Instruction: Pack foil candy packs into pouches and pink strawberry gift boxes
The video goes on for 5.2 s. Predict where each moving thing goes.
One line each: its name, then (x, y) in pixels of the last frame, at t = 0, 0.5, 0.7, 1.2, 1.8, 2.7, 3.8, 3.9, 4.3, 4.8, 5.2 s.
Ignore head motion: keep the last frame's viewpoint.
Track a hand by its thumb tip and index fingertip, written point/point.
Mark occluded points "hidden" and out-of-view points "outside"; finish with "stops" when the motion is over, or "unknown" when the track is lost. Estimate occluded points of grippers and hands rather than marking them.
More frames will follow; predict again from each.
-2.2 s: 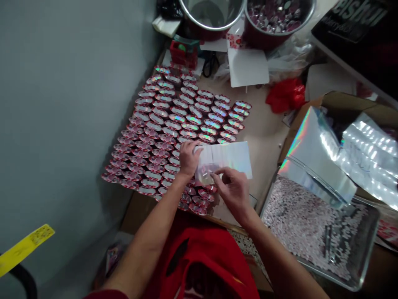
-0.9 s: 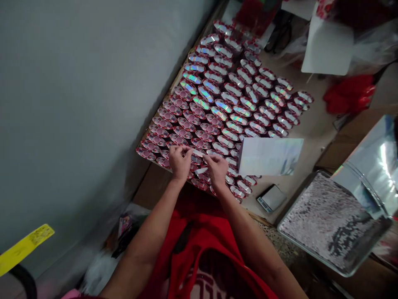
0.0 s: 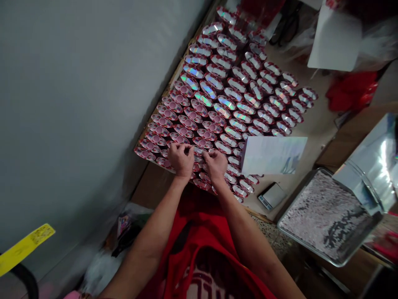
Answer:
holographic foil sheet with white backing: (273, 155) (273, 155) (273, 155) (273, 155) (273, 155) (273, 155) (264, 155) (263, 154) (276, 150) (272, 156) (272, 156)
small holographic foil strip: hidden (196, 159) (200, 163) (201, 149) (202, 142) (202, 142) hidden hidden hidden hidden hidden
small holographic foil strip: hidden hidden hidden hidden hidden hidden hidden hidden (306, 164) (270, 158) (222, 145)
left hand: (192, 147)/(190, 147) (191, 155)/(190, 155) (200, 162)/(198, 163) (195, 147)/(193, 150) (196, 140)/(194, 141) (197, 136)/(192, 132) (269, 137)/(268, 138) (271, 137)/(270, 138) (274, 137)/(266, 144) (263, 150)/(250, 150) (214, 141)/(212, 143)
right hand: (205, 151)/(207, 155) (210, 147)/(217, 152) (207, 145)/(214, 151) (209, 147)/(217, 146) (209, 142)/(215, 140) (217, 147)/(219, 141) (280, 154)/(275, 148) (284, 159)/(279, 157) (312, 167)/(304, 169) (282, 162)/(276, 164) (231, 145)/(227, 149)

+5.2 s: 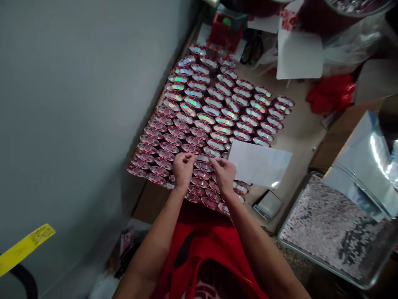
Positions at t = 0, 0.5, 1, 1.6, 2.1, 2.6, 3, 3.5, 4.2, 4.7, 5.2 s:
holographic foil sheet with white backing: (259, 164) (259, 164) (259, 164) (259, 164) (259, 164) (259, 164) (259, 164) (259, 164) (247, 161) (240, 165) (250, 161)
small holographic foil strip: (203, 159) (191, 149) (190, 149) (187, 148) (187, 148) hidden hidden hidden hidden hidden hidden
small holographic foil strip: hidden hidden hidden (187, 159) (188, 163) (193, 141) (196, 141) (194, 142) hidden hidden hidden
left hand: (196, 155)/(195, 157) (185, 145)/(183, 146) (184, 146)/(180, 145) (180, 158)/(184, 160) (186, 163)/(184, 165) (188, 138)/(186, 140) (189, 138)/(187, 140) (188, 138)/(180, 134) (266, 149)/(267, 147) (267, 149)/(264, 151) (266, 149)/(267, 148)
right hand: (211, 157)/(210, 161) (199, 150)/(199, 153) (197, 149)/(203, 151) (197, 144)/(203, 148) (194, 144)/(201, 149) (201, 140)/(209, 139) (201, 140)/(209, 138) (203, 141)/(210, 139) (286, 161)/(286, 151) (274, 159)/(272, 147) (289, 176)/(284, 177)

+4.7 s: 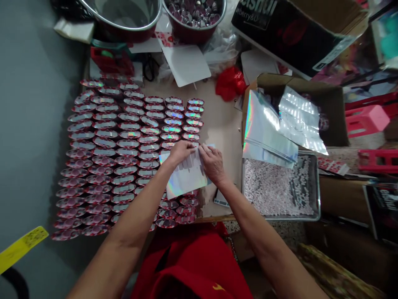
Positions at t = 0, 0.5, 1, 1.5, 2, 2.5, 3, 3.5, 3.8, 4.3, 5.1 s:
holographic foil sheet with white backing: (187, 171) (192, 164) (189, 167) (189, 170) stops
small holographic foil strip: hidden hidden (171, 177) (153, 175) (126, 164) (127, 163) (130, 164) hidden hidden hidden hidden
small holographic foil strip: hidden hidden hidden hidden hidden hidden hidden (104, 180) (97, 178) (99, 164) (100, 163)
left hand: (195, 150)/(195, 152) (194, 151)/(195, 149) (155, 165)/(166, 168) (147, 173)/(149, 176) (120, 160)/(119, 162) (121, 161)/(120, 162) (121, 160)/(111, 159) (104, 180)/(114, 181) (99, 176)/(101, 179) (97, 161)/(98, 163) (95, 161)/(94, 161)
right hand: (203, 157)/(198, 147) (205, 172)/(205, 174) (174, 170)/(181, 171) (157, 172)/(164, 173) (136, 162)/(138, 165) (136, 161)/(138, 165) (136, 159)/(144, 158) (114, 159)/(126, 161) (103, 173)/(121, 167) (111, 162)/(117, 159) (112, 162)/(118, 156)

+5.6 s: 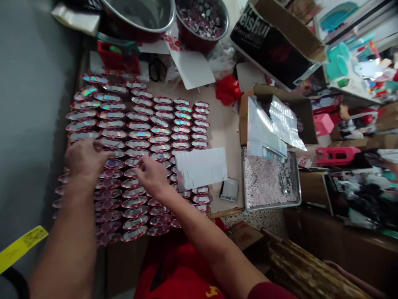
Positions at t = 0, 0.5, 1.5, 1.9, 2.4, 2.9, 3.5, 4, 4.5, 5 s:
small holographic foil strip: hidden hidden (226, 164) (197, 167) (170, 172) (91, 166) (88, 158) (90, 157) hidden hidden
left hand: (124, 143)/(116, 144) (215, 150)/(215, 151) (209, 142)/(206, 142) (191, 167)/(186, 166) (163, 172)/(161, 175) (79, 164)/(79, 167) (73, 157)/(75, 159) (72, 157)/(71, 155) (73, 182)/(88, 181) (76, 178)/(77, 183)
right hand: (139, 167)/(141, 165) (224, 152)/(220, 146) (234, 166)/(233, 169) (205, 168)/(207, 170) (178, 171)/(181, 170) (100, 164)/(104, 167) (98, 157)/(101, 158) (102, 159)/(105, 157) (87, 158)/(98, 161) (86, 173)/(103, 167)

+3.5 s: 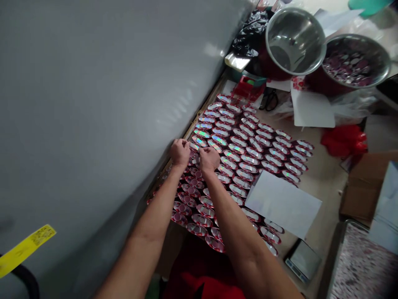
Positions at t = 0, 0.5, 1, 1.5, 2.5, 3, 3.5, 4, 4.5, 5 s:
holographic foil sheet with white backing: (283, 204) (283, 204) (283, 204) (283, 204) (283, 204) (283, 204) (284, 200) (299, 211) (315, 244) (292, 244)
small holographic foil strip: hidden hidden (198, 162) (194, 164) (189, 153) hidden hidden hidden hidden hidden
left hand: (188, 142)/(188, 144) (188, 142)/(187, 140) (194, 162)/(194, 165) (189, 158)/(187, 162) unknown
right hand: (202, 150)/(200, 151) (202, 152)/(203, 151) (202, 148)/(205, 154) (200, 159)/(206, 160) (197, 154)/(200, 154) (293, 206)/(298, 202) (314, 219)/(326, 207) (334, 235)/(321, 215) (350, 230)/(340, 229) (300, 214)/(296, 216)

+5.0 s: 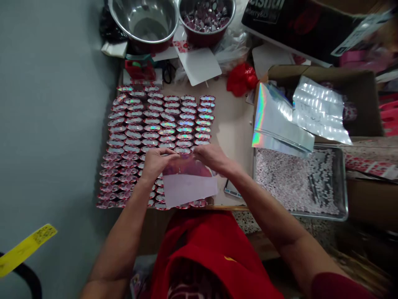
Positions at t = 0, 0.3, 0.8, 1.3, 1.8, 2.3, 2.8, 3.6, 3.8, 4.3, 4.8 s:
holographic foil sheet with white backing: (190, 179) (189, 177) (182, 172) (178, 175) (173, 180) (172, 180) (181, 181) (182, 167) (183, 168) (180, 172) (177, 175)
left hand: (181, 156)/(178, 155) (175, 155)/(171, 156) (163, 151)/(162, 152) (156, 158)/(154, 160) (168, 159)/(162, 155) (186, 159)/(186, 160) (189, 158)/(190, 160) (161, 158)/(162, 158) (161, 156)/(160, 158) (159, 161)/(161, 159) (158, 165)/(160, 163)
right hand: (193, 156)/(194, 159) (201, 159)/(202, 161) (200, 152)/(202, 154) (192, 155)/(193, 151) (186, 162)/(187, 153) (187, 163)/(190, 161) (191, 156)/(195, 160) (196, 145)/(201, 149) (191, 142)/(193, 138) (162, 164)/(157, 158) (164, 169)/(159, 165)

